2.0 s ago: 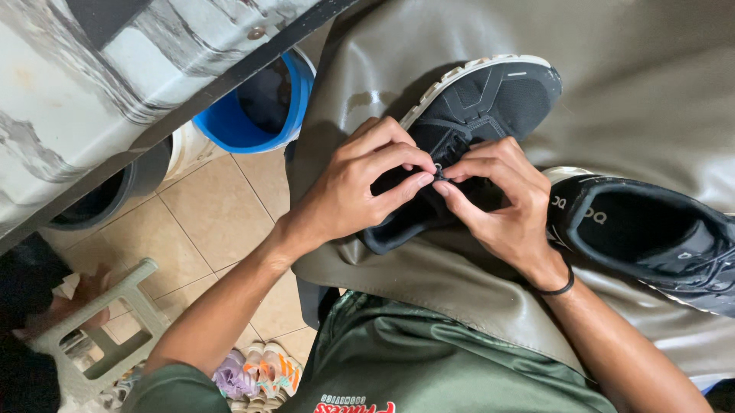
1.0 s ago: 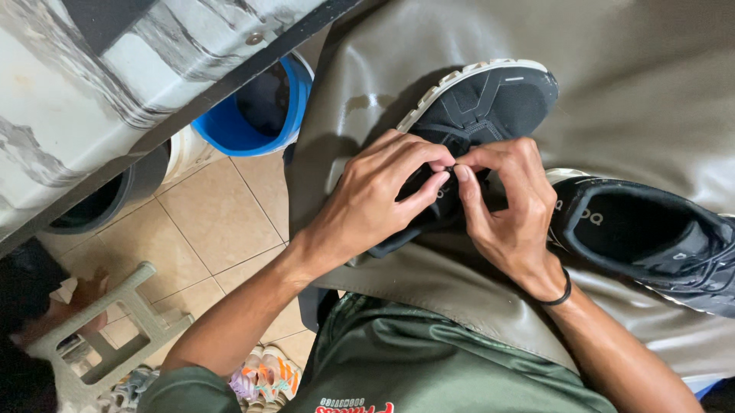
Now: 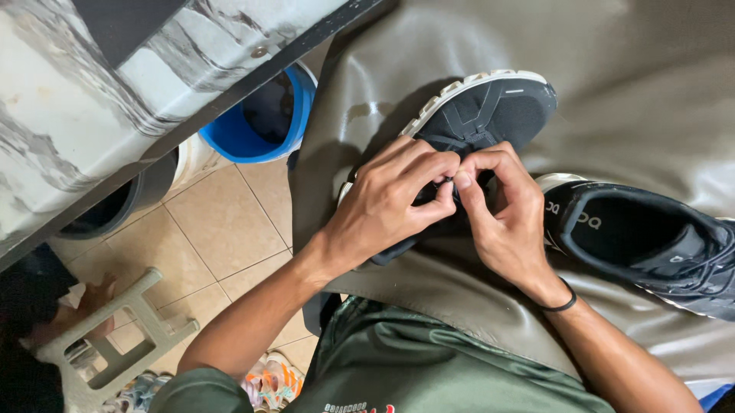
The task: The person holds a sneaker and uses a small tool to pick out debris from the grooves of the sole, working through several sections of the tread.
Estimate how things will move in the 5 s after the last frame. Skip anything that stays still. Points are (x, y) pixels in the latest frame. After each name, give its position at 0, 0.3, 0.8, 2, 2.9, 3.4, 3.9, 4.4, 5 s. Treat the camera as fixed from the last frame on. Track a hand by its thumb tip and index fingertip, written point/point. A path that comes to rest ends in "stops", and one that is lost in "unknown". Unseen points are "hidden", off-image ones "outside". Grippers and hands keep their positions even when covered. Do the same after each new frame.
black sneaker with white sole: (457, 155) (459, 154) (454, 157) (455, 161) (637, 186) (698, 225) outside outside outside
black sneaker with white sole: (652, 248) (652, 248) (652, 248) (652, 248) (652, 248) (652, 248) (652, 248) (636, 222) (493, 70)
left hand: (446, 183)/(459, 178) (445, 181)/(453, 182) (440, 179)/(447, 168) (433, 197)/(453, 172) (506, 205)/(503, 175) (533, 242)/(530, 241) (510, 251)/(530, 155) (624, 293)/(628, 258) (220, 275)/(316, 260)
right hand: (463, 178)/(461, 179) (464, 177)/(462, 178) (481, 165)/(463, 164) (453, 188)/(456, 200) outside (648, 333)/(625, 215) outside outside unknown

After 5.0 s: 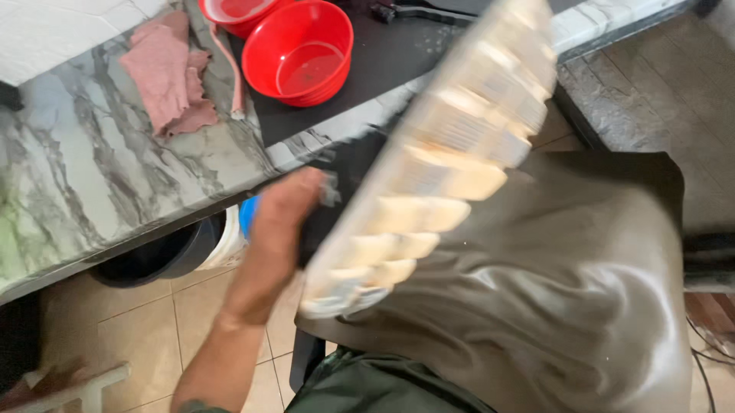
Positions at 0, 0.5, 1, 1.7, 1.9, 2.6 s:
black sneaker with white sole: (720, 237) (666, 207) (532, 201) (476, 234) (461, 224) (397, 222)
black sneaker with white sole: (419, 166) (290, 144) (137, 118) hidden hidden hidden

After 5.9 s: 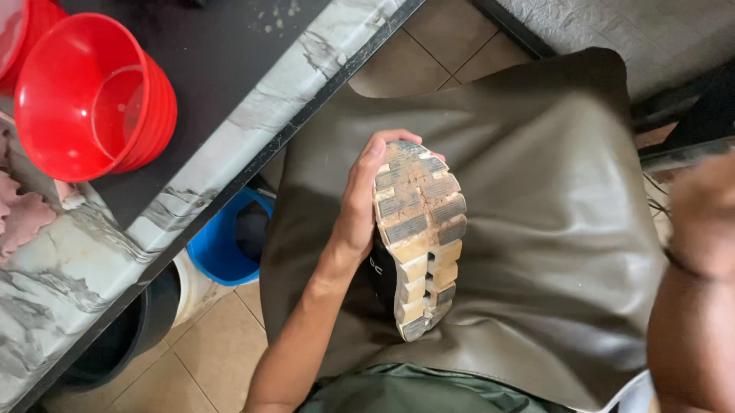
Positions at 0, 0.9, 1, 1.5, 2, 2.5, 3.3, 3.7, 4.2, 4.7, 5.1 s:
black sneaker with white sole: (418, 237) (434, 236) (428, 235) (421, 243) (417, 233) (414, 238) (396, 236) (398, 245) (398, 232) (402, 243) (397, 243)
small metal pick tool: hidden (485, 240) (498, 220) (483, 223) (477, 236) (461, 232) (478, 206) (463, 243) (475, 214) (459, 241) (447, 244)
left hand: (383, 151)/(418, 151) (401, 161)/(429, 149) (389, 162)/(418, 150) (380, 166)/(412, 153) (372, 161)/(405, 151) (367, 161)/(401, 150) (332, 170)/(367, 153) stops

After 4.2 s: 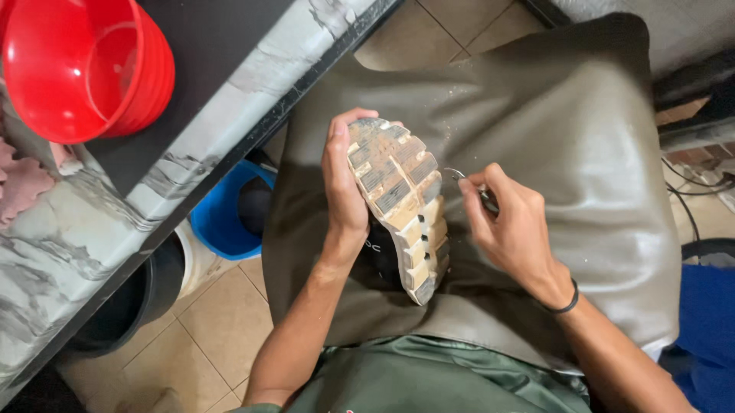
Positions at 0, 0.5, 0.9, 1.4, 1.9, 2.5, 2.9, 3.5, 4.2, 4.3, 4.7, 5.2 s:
black sneaker with white sole: (401, 211) (405, 222) (400, 222) (404, 227) (408, 231) (416, 223) (411, 222) (415, 222) (418, 230) (420, 227) (423, 236) (424, 222)
small metal pick tool: (480, 194) (463, 222) (451, 224) (482, 203) (477, 195) (476, 202) (470, 212) (455, 245) (486, 182) (469, 227) (486, 186) (470, 202)
left hand: (341, 143)/(375, 129) (344, 145)/(373, 132) (340, 145)/(372, 132) (343, 153)/(378, 138) (351, 161)/(387, 143) (357, 153)/(387, 138) (355, 160)/(389, 142) (365, 159)/(395, 143) (371, 164)/(405, 147) (375, 164)/(406, 147) (379, 164)/(412, 147) (380, 163)/(414, 143)
right hand: (461, 212)/(462, 213) (447, 224)/(450, 226) (441, 224)/(443, 228) (467, 206)/(470, 212) (456, 201)/(460, 207) (452, 209)/(458, 214) (459, 205)/(466, 213) (439, 243)/(450, 251) (460, 190)/(479, 205) (448, 213)/(463, 225) (461, 186)/(472, 199) (453, 203)/(461, 212)

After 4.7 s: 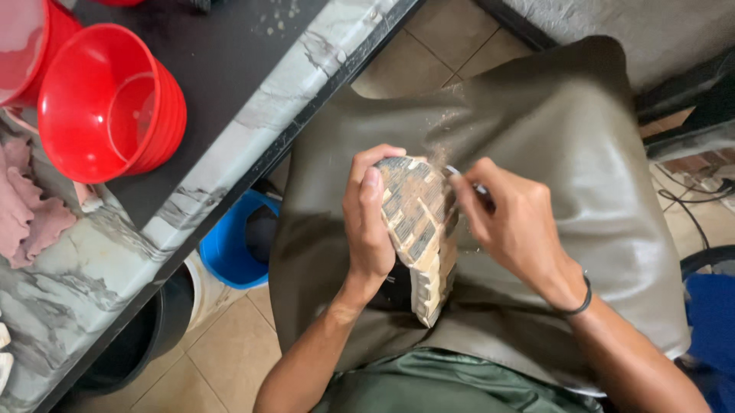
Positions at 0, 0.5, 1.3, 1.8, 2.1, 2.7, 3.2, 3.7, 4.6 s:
black sneaker with white sole: (418, 241) (418, 228) (416, 229) (416, 233) (416, 238) (418, 240) (438, 233) (433, 237) (435, 245)
small metal pick tool: (478, 190) (463, 206) (452, 207) (488, 177) (475, 205) (451, 228) (474, 202) (482, 213) hidden
left hand: (372, 174)/(403, 157) (373, 173)/(405, 154) (363, 172)/(396, 154) (354, 181)/(399, 162) (354, 181)/(401, 162) (356, 182)/(401, 166) (385, 172)/(419, 167) (378, 175)/(414, 167) (381, 180)/(417, 169)
right hand: (454, 192)/(465, 204) (447, 208)/(455, 217) (446, 213)/(438, 189) (466, 189)/(452, 175) (464, 202)/(445, 189) (459, 216)/(440, 211) (465, 201)/(443, 189) (471, 188)/(453, 182) (473, 186)/(452, 174)

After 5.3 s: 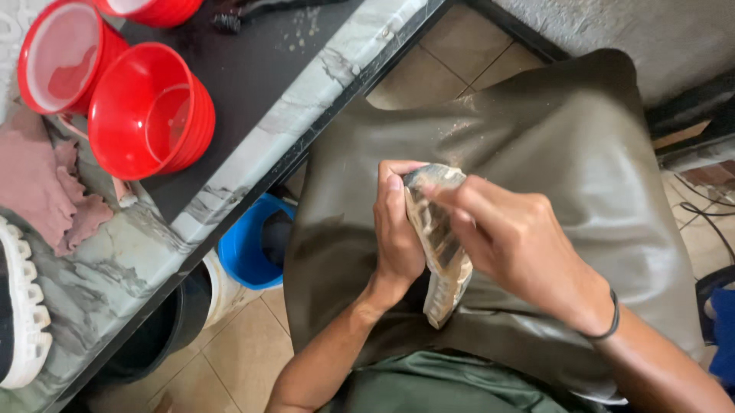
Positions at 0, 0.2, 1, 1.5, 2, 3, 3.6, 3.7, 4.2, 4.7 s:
black sneaker with white sole: (440, 244) (441, 250) (433, 245) (435, 248) (434, 250) (426, 247) (423, 246) (420, 243) (420, 246) (417, 240)
small metal pick tool: hidden (494, 211) (477, 227) (506, 229) (511, 217) (491, 252) (470, 262) (489, 235) (471, 258) (468, 281)
left hand: (390, 193)/(424, 186) (390, 191)/(422, 184) (380, 188)/(413, 181) (378, 190)/(412, 185) (375, 195)/(409, 189) (373, 192)/(408, 181) (365, 186)/(399, 182) (359, 184)/(395, 181) stops
right hand: (471, 209)/(442, 195) (477, 190)/(457, 179) (471, 220)/(449, 214) (485, 223)/(471, 215) (493, 214)/(481, 213) (482, 245)/(466, 249) (460, 250)/(443, 239) (474, 238)/(453, 228) (462, 250)/(440, 241) (461, 264)/(444, 256)

